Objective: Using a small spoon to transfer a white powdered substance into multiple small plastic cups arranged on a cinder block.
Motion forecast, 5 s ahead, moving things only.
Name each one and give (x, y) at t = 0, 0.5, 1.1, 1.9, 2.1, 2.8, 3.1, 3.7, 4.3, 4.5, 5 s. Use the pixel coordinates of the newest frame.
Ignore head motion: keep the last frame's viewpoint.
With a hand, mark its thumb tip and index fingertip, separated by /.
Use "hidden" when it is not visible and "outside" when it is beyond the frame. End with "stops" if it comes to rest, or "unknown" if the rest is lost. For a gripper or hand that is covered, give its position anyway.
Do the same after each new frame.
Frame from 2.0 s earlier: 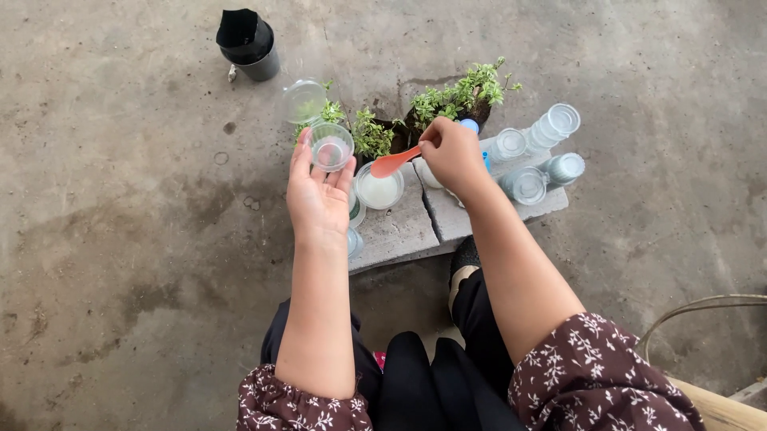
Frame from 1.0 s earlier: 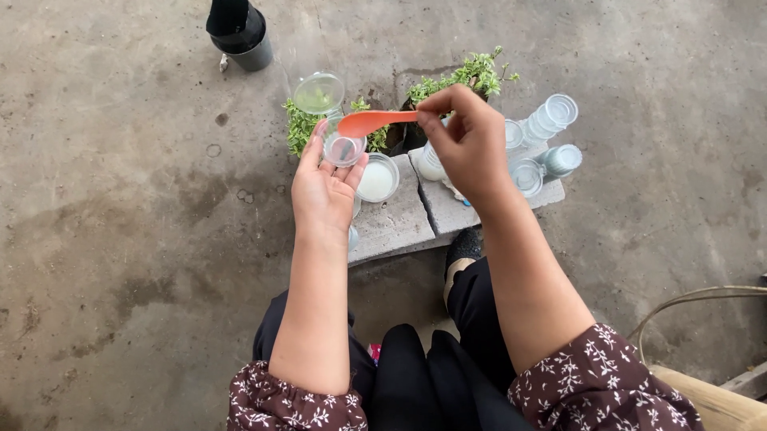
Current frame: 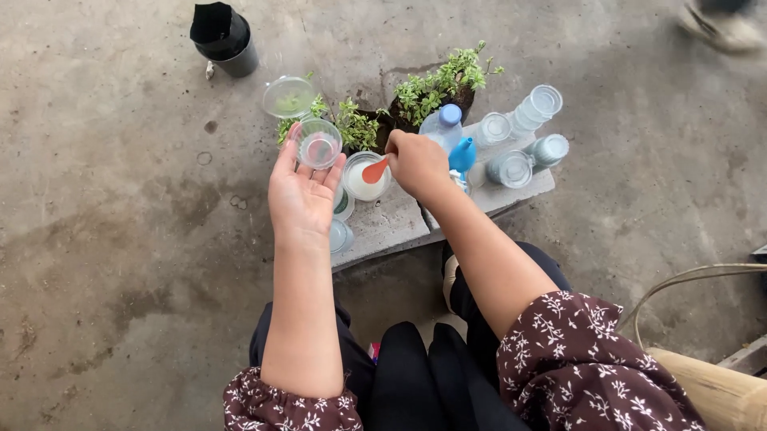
small clear plastic cup with hinged lid: (318, 144) (317, 146) (334, 144) (342, 146) (340, 146) (339, 148) (325, 146) (330, 143) (334, 145) (335, 146) (344, 143)
orange plastic spoon: (380, 166) (384, 156) (387, 111) (374, 114) (374, 114) (369, 115) (395, 101) (375, 177) (392, 137) (408, 110) (382, 101)
left hand: (291, 142)/(295, 127) (292, 143)/(294, 130) (306, 141)/(313, 127) (314, 141)/(321, 128) (311, 141)/(319, 128) (310, 142)/(316, 131) (297, 143)/(301, 131) (303, 139)/(307, 129) (309, 142)/(312, 130) (310, 142)/(313, 131) (320, 140)/(323, 127)
right hand: (391, 156)/(393, 156) (406, 139)/(404, 137) (434, 95)/(433, 96) (416, 107)/(413, 103) (416, 108)/(412, 104) (412, 115)/(409, 108) (438, 104)/(434, 95) (381, 163)/(384, 163) (419, 109)/(419, 111) (450, 80)/(447, 84) (436, 70)/(435, 73)

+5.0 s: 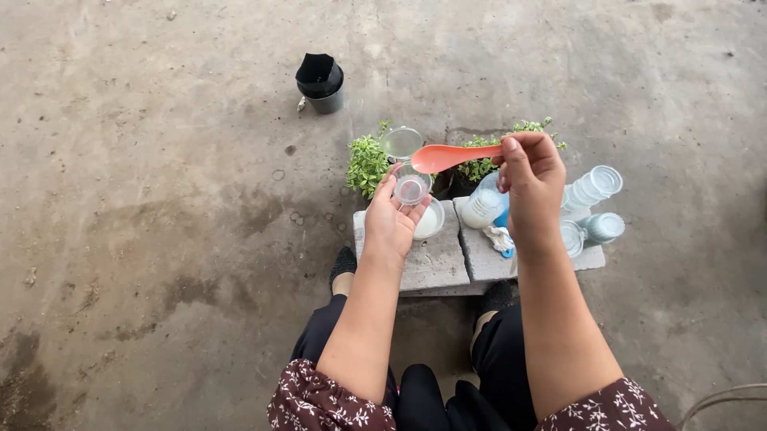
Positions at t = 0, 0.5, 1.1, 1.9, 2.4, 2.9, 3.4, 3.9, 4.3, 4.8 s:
small clear plastic cup with hinged lid: (411, 184) (410, 185) (397, 183) (401, 183) (389, 184) (409, 186) (401, 185) (397, 185) stops
orange plastic spoon: (457, 154) (435, 167) (460, 165) (440, 204) (466, 162) (440, 158) (428, 158) (432, 156) (451, 176) (428, 216)
left hand: (391, 178)/(397, 167) (389, 176)/(395, 166) (378, 178)/(381, 168) (381, 177)/(385, 169) (370, 179)/(372, 170) (388, 178)/(392, 170) (380, 177)/(386, 168) (376, 178)/(381, 169) stops
right hand: (510, 138)/(508, 140) (467, 162)/(468, 158) (487, 162)/(487, 156) (456, 186)/(455, 188) (508, 151)/(500, 151) (489, 147)/(481, 146) (469, 156)/(467, 151) (475, 156)/(472, 149) (478, 164)/(473, 161) (438, 206)/(435, 206)

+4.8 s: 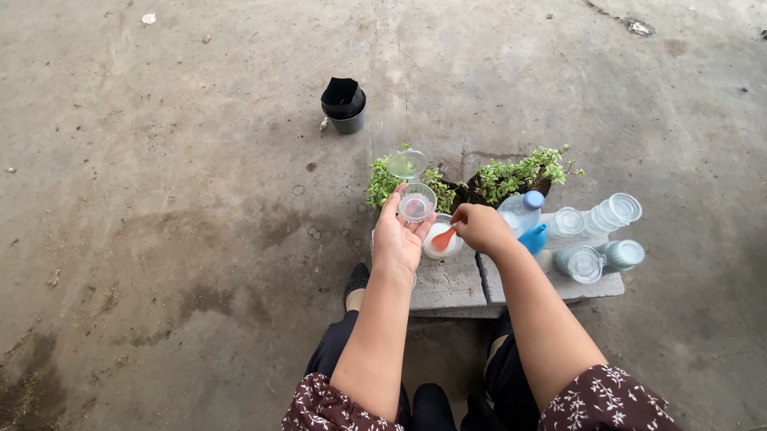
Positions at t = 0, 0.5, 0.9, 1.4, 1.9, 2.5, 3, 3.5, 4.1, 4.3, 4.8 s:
orange plastic spoon: (447, 235) (459, 217) (487, 185) (469, 180) (448, 189) (450, 190) (471, 198) (447, 236) (472, 197) (486, 179) (457, 185)
right hand: (457, 225)/(454, 225) (479, 201)/(475, 202) (529, 172)/(519, 172) (518, 169)/(508, 167) (481, 182)/(475, 182) (495, 183)/(485, 182) (498, 189)/(493, 188) (456, 227)/(452, 227) (508, 184)/(497, 185) (531, 171)/(517, 169) (502, 175)/(489, 175)

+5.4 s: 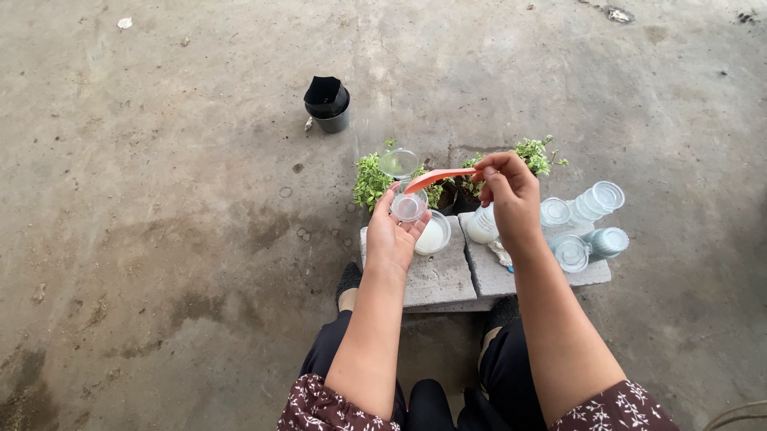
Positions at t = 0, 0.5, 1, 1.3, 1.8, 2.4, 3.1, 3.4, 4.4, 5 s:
orange plastic spoon: (440, 175) (457, 170) (450, 212) (444, 219) (440, 225) (468, 184) (441, 181) (440, 181) (442, 226) (457, 206)
left hand: (391, 192)/(395, 185) (389, 193)/(393, 187) (389, 193)/(393, 187) (390, 193)/(393, 187) (389, 193)/(393, 186) (382, 196)/(385, 188) (395, 193)/(401, 182) (393, 193)/(400, 183) (380, 194)/(385, 183) (375, 196)/(378, 184)
right hand: (488, 169)/(478, 167) (503, 165)/(492, 163) (465, 197)/(463, 199) (452, 210)/(450, 209) (459, 204)/(454, 207) (512, 168)/(498, 167) (475, 179)/(468, 181) (482, 178)/(477, 180) (455, 214)/(452, 214) (491, 191)/(481, 192)

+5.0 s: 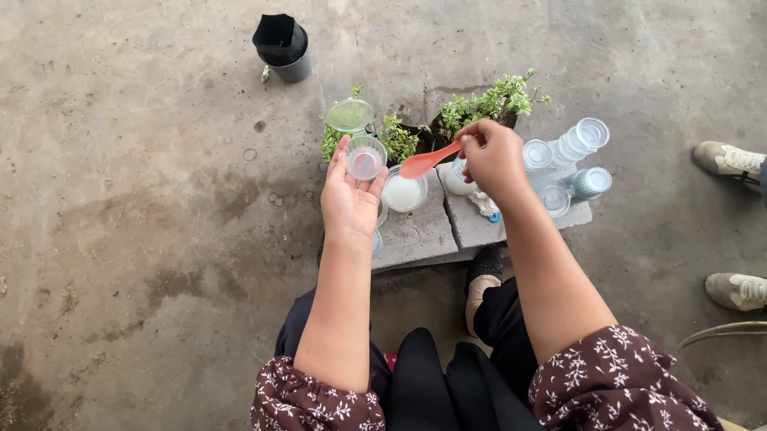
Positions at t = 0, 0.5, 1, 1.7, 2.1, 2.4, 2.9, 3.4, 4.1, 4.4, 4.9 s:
small clear plastic cup with hinged lid: (364, 158) (387, 160) (386, 162) (374, 161) (371, 160) (368, 161) (374, 159) (391, 154) (387, 151) (383, 151) (372, 150)
orange plastic spoon: (433, 158) (420, 135) (410, 138) (445, 139) (415, 187) (418, 183) (447, 133) (435, 109) (414, 133) (423, 120) (420, 177)
left hand: (341, 154)/(343, 139) (362, 155)/(367, 142) (363, 156)/(368, 144) (348, 157)/(354, 145) (346, 156)/(351, 143) (343, 156)/(348, 143) (351, 154)/(356, 143) (366, 146)/(374, 135) (361, 144)/(368, 131) (357, 145)/(362, 134) (346, 144)/(350, 132)
right hand: (468, 138)/(457, 140) (464, 128)/(457, 123) (453, 138)/(446, 141) (485, 137)/(480, 129) (428, 174)/(426, 175) (441, 168)/(434, 169) (492, 120)/(481, 122) (491, 99)/(481, 97) (463, 129)/(451, 134) (471, 119)/(462, 119) (432, 166)/(429, 167)

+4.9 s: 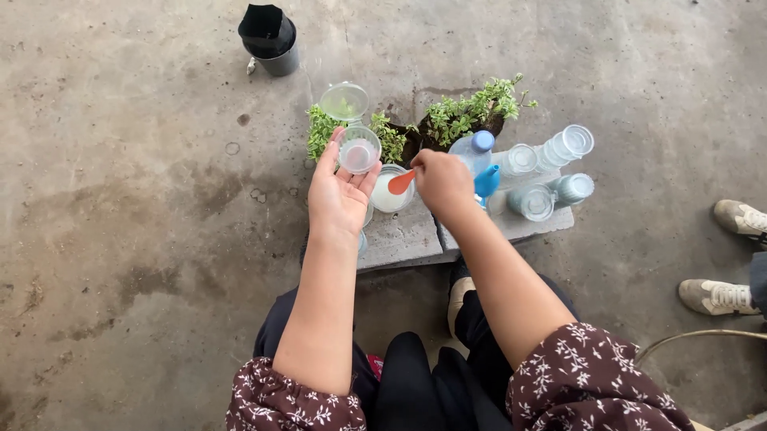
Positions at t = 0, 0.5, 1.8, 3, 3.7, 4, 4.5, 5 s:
small clear plastic cup with hinged lid: (358, 150) (352, 151) (357, 150) (375, 152) (373, 150) stops
orange plastic spoon: (406, 178) (424, 154) (427, 132) (434, 116) (404, 126) (407, 124) (412, 122) (435, 107)
left hand: (331, 143)/(336, 130) (327, 145)/(331, 132) (329, 142)/(335, 131) (351, 144)/(356, 131) (349, 142)/(353, 129) (348, 141)/(352, 128) stops
right hand: (419, 167)/(416, 168) (459, 138)/(450, 138) (471, 124)/(463, 120) (489, 101)/(476, 97) (457, 109)/(446, 115) (459, 110)/(448, 115) (463, 110)/(452, 110) (483, 108)/(478, 106)

